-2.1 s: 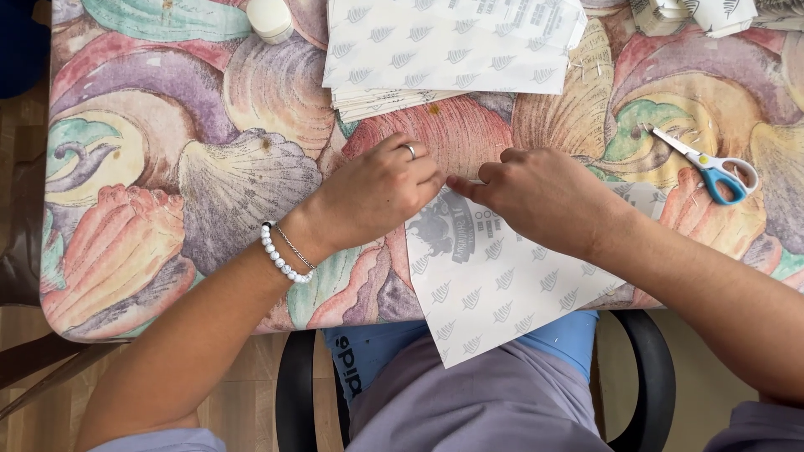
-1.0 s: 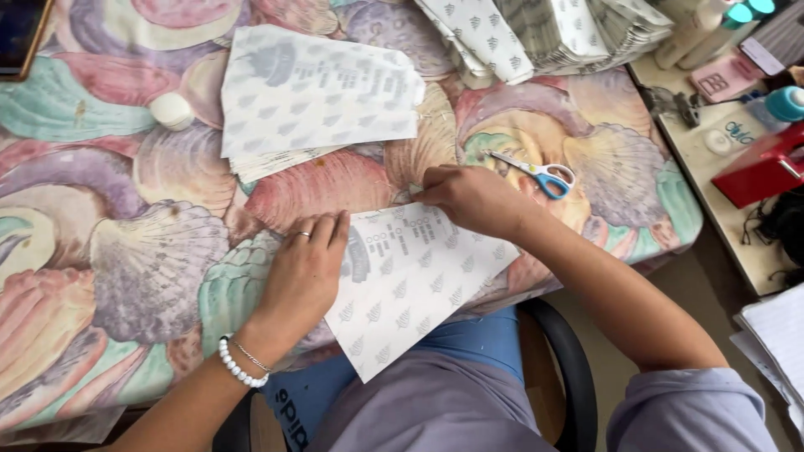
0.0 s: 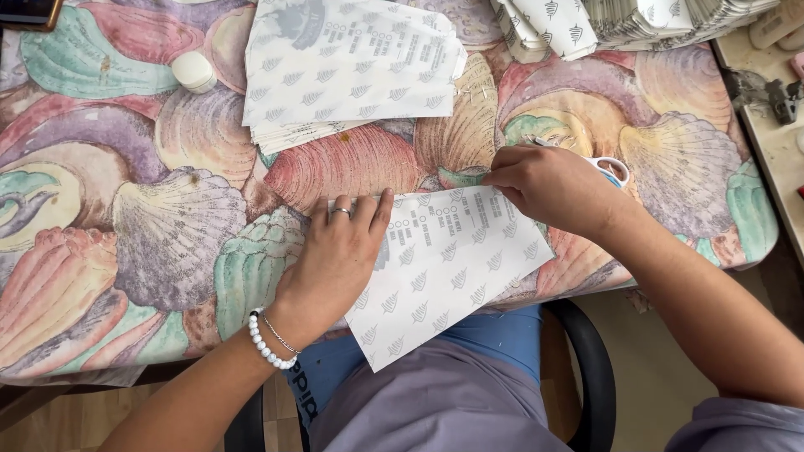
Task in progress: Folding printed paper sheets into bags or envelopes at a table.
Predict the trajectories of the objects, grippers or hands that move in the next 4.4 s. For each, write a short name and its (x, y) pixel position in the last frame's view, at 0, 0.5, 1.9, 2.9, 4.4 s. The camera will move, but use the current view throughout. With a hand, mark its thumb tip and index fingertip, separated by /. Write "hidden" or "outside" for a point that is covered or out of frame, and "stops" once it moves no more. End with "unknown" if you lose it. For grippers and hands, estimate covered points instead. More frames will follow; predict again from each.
left hand: (361, 240)/(387, 192) (361, 240)/(390, 194) (399, 221)/(417, 187) (414, 235)/(440, 194) (435, 221)/(449, 189)
right hand: (499, 191)/(491, 190) (499, 200)/(511, 210) (495, 197)/(497, 201) (510, 197)/(515, 205) (577, 188)/(528, 188)

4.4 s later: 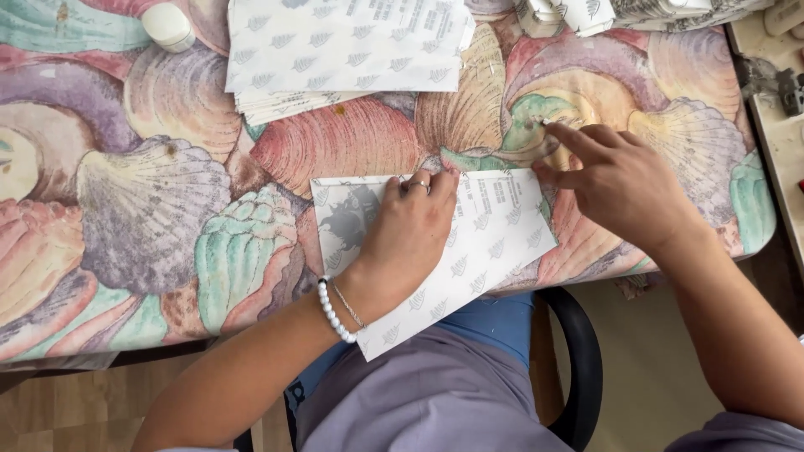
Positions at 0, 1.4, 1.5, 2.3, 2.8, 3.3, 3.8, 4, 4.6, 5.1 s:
white leaf-printed paper sheets: (425, 246) (396, 188) (412, 198) (477, 255) (442, 204) (448, 215) (458, 211) stops
left hand: (434, 207)/(451, 174) (320, 235)/(324, 188) (329, 239)/(337, 201) (359, 239)/(343, 188) (329, 210)/(337, 200) (364, 263)/(378, 255) (372, 274)/(378, 265) (372, 276)/(379, 267) (364, 281)/(374, 266) (362, 283)/(371, 273)
right hand: (583, 177)/(532, 175) (484, 243)/(525, 174) (487, 251)/(527, 178) (501, 213)/(440, 175) (406, 312)/(394, 290) (382, 310)/(375, 293) (403, 297)/(398, 286) (418, 258)/(411, 252) (422, 262)/(415, 254) (462, 249)/(452, 249)

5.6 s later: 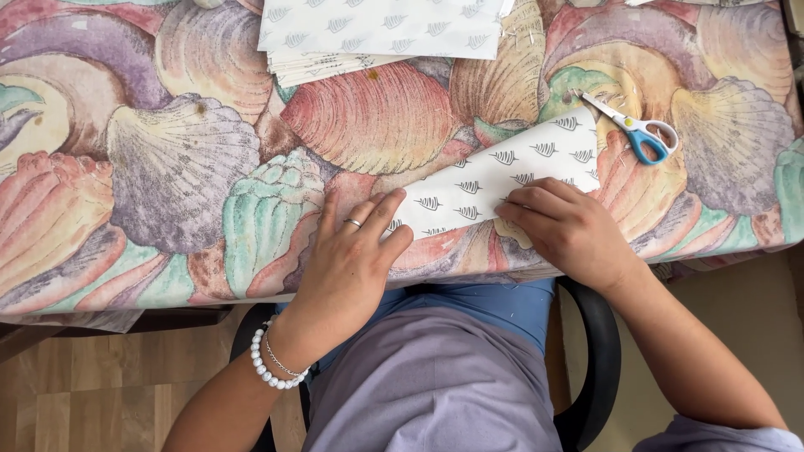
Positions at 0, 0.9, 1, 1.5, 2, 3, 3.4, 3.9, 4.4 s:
left hand: (384, 248)/(405, 238) (394, 240)/(407, 242) (395, 242)/(410, 242) (401, 243)/(411, 237) (400, 243)/(405, 245) (405, 244)/(419, 240) (404, 243)/(418, 246) (403, 239)/(411, 246) (408, 242)/(412, 247)
right hand: (516, 210)/(507, 214) (532, 204)/(524, 200) (519, 207)/(516, 189) (458, 193)/(450, 172) (574, 119)/(580, 109) (588, 197)/(558, 198) (587, 197)/(557, 199) (473, 209)/(467, 158) (549, 113)/(596, 168)

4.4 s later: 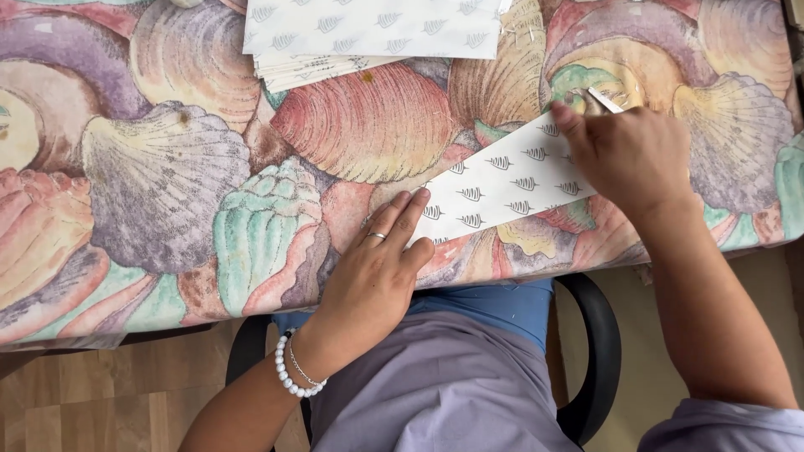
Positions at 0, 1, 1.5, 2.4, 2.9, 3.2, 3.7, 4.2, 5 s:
white leaf-printed paper sheets: (492, 186) (496, 186) (502, 183) (497, 189) (466, 48) outside outside stops
white leaf-printed paper sheets: (372, 18) (372, 18) (372, 18) (372, 18) (372, 18) (372, 18) (372, 18) outside outside
left hand: (413, 254)/(418, 259) (409, 254)/(417, 254) (413, 250)/(419, 247) (431, 214)/(415, 183) (415, 147)/(409, 151) (438, 55)/(407, 18) outside (333, 34)/(284, 41) (345, 17)/(318, 1)
right hand: (553, 115)/(601, 171) (541, 208)/(530, 210) (465, 228)/(450, 174) (571, 154)/(592, 109) (504, 167)/(565, 89) outside outside (395, 44)/(395, 8) (386, 7)/(383, 10)

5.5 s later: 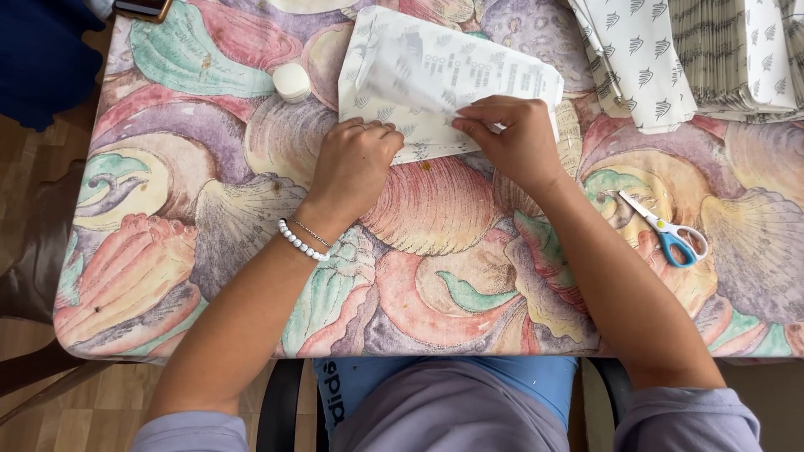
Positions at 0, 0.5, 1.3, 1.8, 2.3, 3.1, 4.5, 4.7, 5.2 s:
white leaf-printed paper sheets: (446, 83) (443, 86) (484, 289) (504, 305) (504, 299) (500, 285) (486, 274) (479, 268) (482, 282)
left hand: (397, 147)/(394, 151) (408, 135)/(391, 122) (414, 265)/(412, 250) (413, 287)/(422, 274) (407, 297)/(417, 271) (390, 285)/(400, 247) (379, 280)/(391, 274) (370, 278)/(380, 262) (372, 280)/(383, 264)
right hand: (458, 119)/(458, 110) (451, 131)/(444, 113) (515, 377)/(556, 311) (584, 305)/(687, 247) (579, 303)/(666, 250) (564, 293)/(625, 240) (563, 288)/(593, 264) (560, 287)/(591, 273) (579, 272)/(604, 257)

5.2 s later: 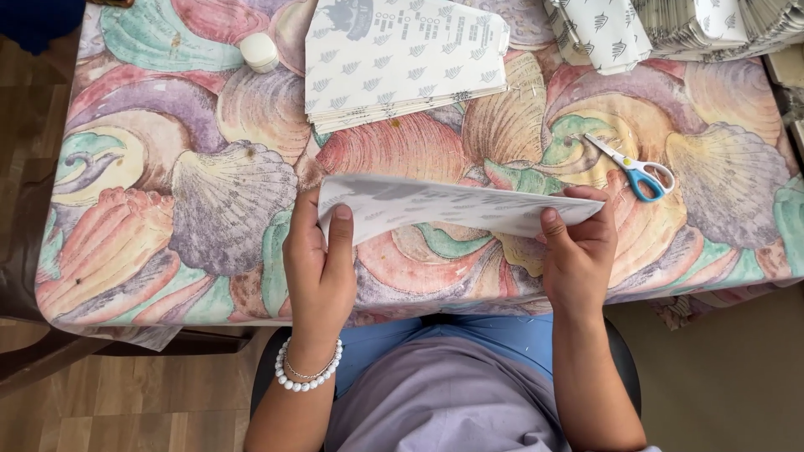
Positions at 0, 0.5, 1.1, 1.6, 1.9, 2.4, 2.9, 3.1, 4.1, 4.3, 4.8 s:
white leaf-printed paper sheets: (446, 207) (451, 187) (444, 190) (442, 191) (433, 195) (422, 199) (461, 272) (459, 261) stops
left hand: (337, 210)/(349, 197) (342, 199)/(344, 183) (330, 196)/(342, 194) (336, 203)/(333, 188) (333, 206)/(335, 191) (331, 208)/(339, 198) (368, 260)/(366, 238) (371, 206)/(361, 159) (369, 186)/(375, 201) (371, 188)/(385, 196) (384, 201)/(379, 213)
right hand: (550, 210)/(573, 194) (556, 207)/(578, 187) (559, 204)/(567, 189) (569, 205)/(626, 165) (504, 182)/(522, 147) (500, 161)/(497, 162) (492, 185)/(487, 188) (463, 183)/(457, 186) (461, 197)/(456, 194) (459, 199)/(447, 195) (454, 203)/(432, 201)

